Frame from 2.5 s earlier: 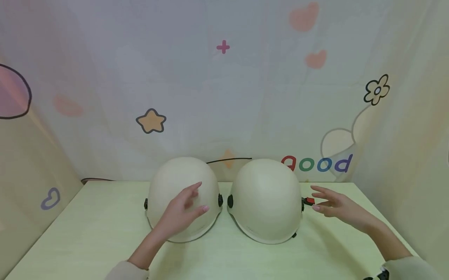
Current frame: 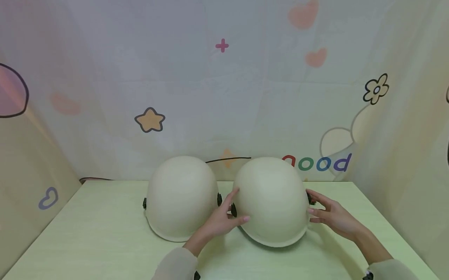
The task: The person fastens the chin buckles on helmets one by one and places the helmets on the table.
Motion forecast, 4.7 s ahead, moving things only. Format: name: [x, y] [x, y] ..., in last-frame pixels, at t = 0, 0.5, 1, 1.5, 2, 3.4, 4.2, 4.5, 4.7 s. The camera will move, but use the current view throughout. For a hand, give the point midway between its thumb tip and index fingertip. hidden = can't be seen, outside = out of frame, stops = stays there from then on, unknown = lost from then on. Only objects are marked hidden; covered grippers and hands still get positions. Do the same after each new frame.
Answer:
white helmet with chin strap: [271, 201] [267, 198] [264, 199] [263, 198] [265, 197] [263, 194] [260, 197] stops
left hand: [244, 196] [242, 192] [238, 191] [235, 190] [236, 191] [264, 185] [266, 192] [262, 193] [258, 193]
right hand: [303, 195] [303, 190] [300, 186] [299, 182] [299, 178] [289, 168] [280, 166] [281, 168] [286, 170]

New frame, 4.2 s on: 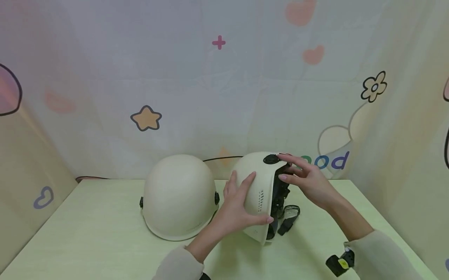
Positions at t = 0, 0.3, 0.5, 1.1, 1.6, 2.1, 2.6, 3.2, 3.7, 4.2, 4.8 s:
white helmet with chin strap: [257, 196] [258, 197] [256, 197] [254, 195] [253, 194] [253, 192] [255, 190] [254, 187] [252, 185] [253, 188] [262, 200]
left hand: [263, 190] [259, 192] [255, 191] [243, 191] [238, 192] [236, 191] [232, 193] [226, 195] [224, 183] [225, 188] [227, 200]
right hand: [278, 164] [279, 166] [283, 169] [300, 205] [291, 221] [299, 223] [309, 228] [311, 198] [298, 185] [293, 188] [302, 194]

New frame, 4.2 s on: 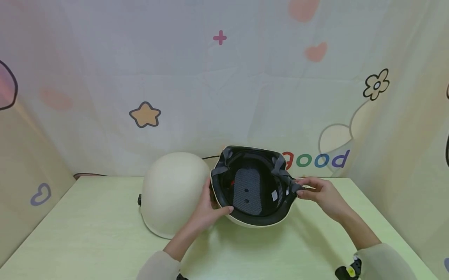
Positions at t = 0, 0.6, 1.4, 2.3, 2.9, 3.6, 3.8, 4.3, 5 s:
white helmet with chin strap: [253, 187] [262, 198] stops
left hand: [225, 186] [226, 198] [229, 182] [239, 184] [235, 186] [237, 176] [237, 178] [234, 185] [235, 180]
right hand: [293, 187] [302, 192] [303, 192] [302, 192] [302, 193] [305, 190] [306, 188] [304, 194] [301, 190]

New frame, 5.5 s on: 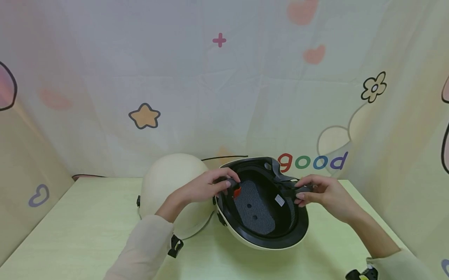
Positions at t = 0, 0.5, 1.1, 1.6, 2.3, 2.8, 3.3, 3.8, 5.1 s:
left hand: [237, 181] [236, 183] [236, 188] [240, 186] [243, 181] [244, 179] [244, 179] [244, 178] [249, 182]
right hand: [294, 189] [290, 188] [288, 189] [287, 189] [275, 185] [269, 185] stops

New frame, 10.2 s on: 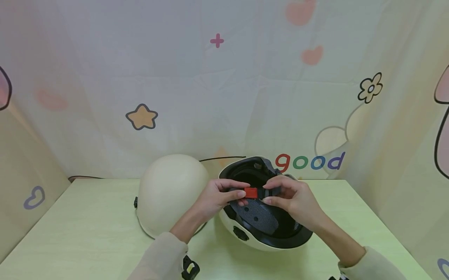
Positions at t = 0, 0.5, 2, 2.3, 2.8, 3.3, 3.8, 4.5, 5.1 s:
left hand: [248, 187] [247, 187] [249, 190] [249, 190] [252, 193] [253, 193] [252, 193] [240, 196] [222, 201]
right hand: [264, 192] [266, 191] [266, 196] [265, 196] [263, 198] [262, 197] [264, 197] [268, 204] [265, 204]

